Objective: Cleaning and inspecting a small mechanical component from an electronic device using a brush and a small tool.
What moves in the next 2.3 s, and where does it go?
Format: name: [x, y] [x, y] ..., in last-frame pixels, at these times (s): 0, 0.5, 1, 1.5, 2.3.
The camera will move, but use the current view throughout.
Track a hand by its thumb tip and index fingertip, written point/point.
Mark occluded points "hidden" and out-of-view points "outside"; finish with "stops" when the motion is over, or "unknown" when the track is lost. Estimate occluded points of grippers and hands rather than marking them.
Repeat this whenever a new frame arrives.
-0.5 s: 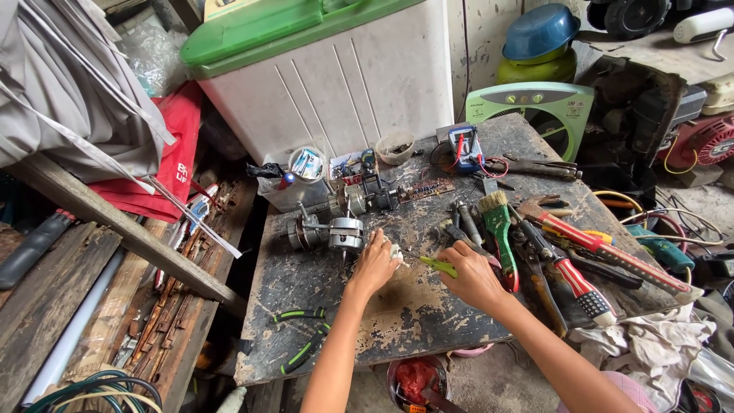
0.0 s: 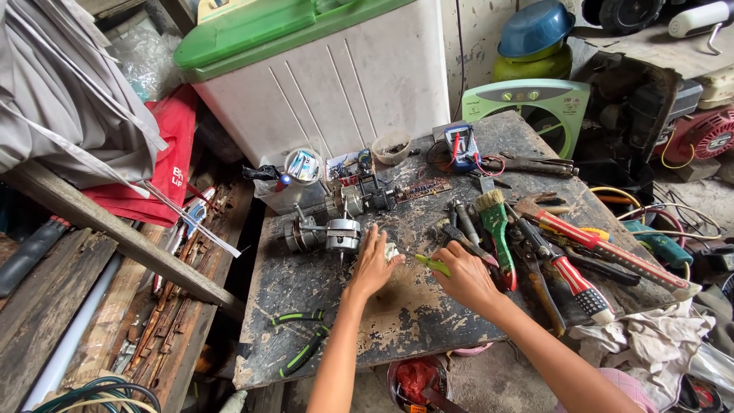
left hand: [404, 253]/[384, 233] [389, 246]/[380, 224] [387, 247]/[382, 225] [392, 250]/[382, 227] [390, 254]/[384, 240]

